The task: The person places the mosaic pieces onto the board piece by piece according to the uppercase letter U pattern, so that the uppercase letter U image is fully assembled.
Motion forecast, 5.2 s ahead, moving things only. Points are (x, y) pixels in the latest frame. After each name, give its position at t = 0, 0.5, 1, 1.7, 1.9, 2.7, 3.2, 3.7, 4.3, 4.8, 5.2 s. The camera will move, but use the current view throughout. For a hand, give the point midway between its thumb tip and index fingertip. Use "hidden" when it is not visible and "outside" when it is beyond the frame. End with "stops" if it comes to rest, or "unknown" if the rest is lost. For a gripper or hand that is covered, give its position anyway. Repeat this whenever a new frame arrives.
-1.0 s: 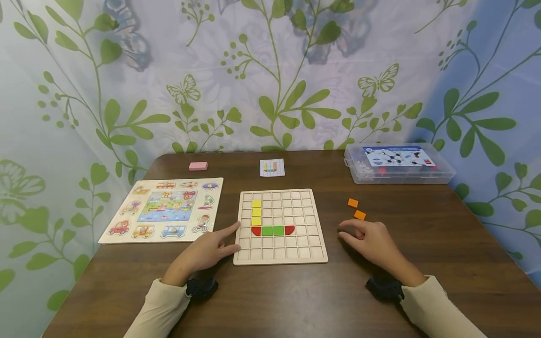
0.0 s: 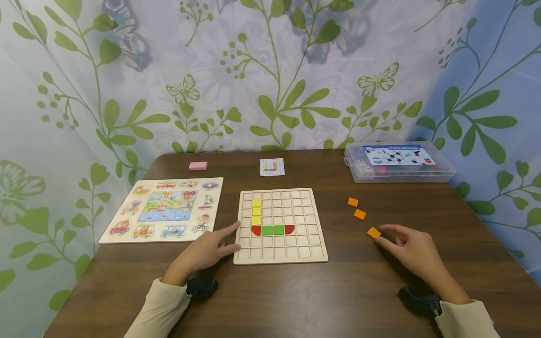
orange square mosaic tile: (374, 233) (374, 233) (370, 231) (355, 230) (353, 229) (340, 227) (327, 226) (318, 224) (300, 221) (292, 220) (290, 219)
right hand: (382, 234) (381, 236) (377, 234) (362, 233) (360, 233) (346, 230) (335, 229) (324, 227) (307, 223) (299, 221) (296, 220)

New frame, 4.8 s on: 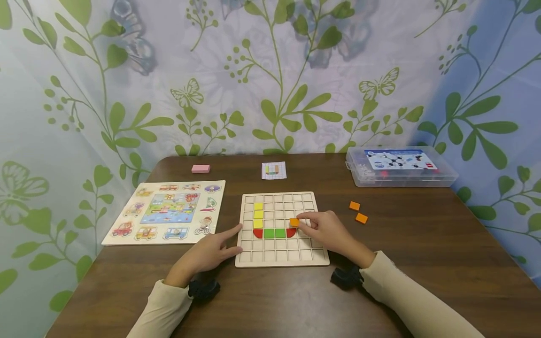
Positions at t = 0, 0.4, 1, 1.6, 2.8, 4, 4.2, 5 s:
right hand: (300, 223) (298, 223) (296, 223) (296, 223) (337, 223) (367, 219) (367, 219) (361, 220)

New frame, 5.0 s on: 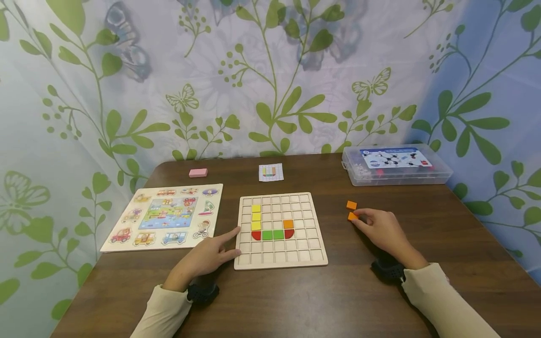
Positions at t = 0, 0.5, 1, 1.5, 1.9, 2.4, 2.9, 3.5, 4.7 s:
orange square mosaic tile: (353, 217) (344, 217) (340, 216) (336, 215) (331, 215) (319, 214) (310, 214) (296, 214) (285, 210)
right hand: (358, 219) (348, 219) (345, 218) (340, 218) (334, 217) (323, 217) (314, 216) (299, 216) (287, 212)

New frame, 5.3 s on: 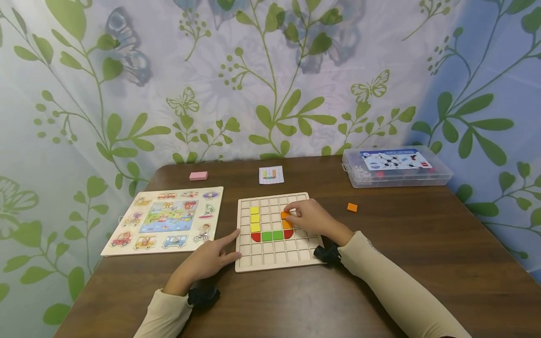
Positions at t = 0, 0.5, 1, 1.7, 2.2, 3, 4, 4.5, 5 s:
orange square mosaic tile: (352, 207) (352, 207) (352, 207) (352, 207) (352, 207) (352, 206) (352, 206) (346, 208) (338, 209)
right hand: (287, 216) (288, 214) (289, 214) (324, 207) (352, 205) (360, 207) (358, 208) (353, 211) (346, 212)

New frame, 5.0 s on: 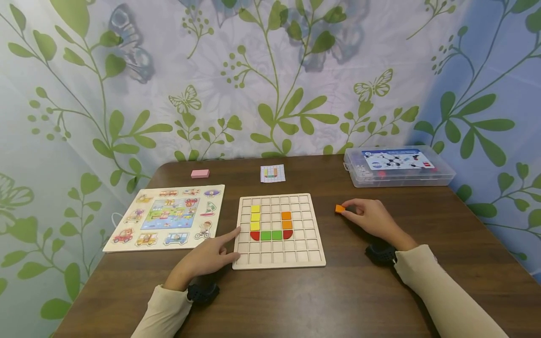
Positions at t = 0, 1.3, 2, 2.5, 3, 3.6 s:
orange square mosaic tile: (340, 208) (317, 211) (302, 209) (293, 207) (286, 204) (286, 205)
right hand: (347, 211) (323, 213) (307, 210) (299, 208) (291, 205) (291, 207)

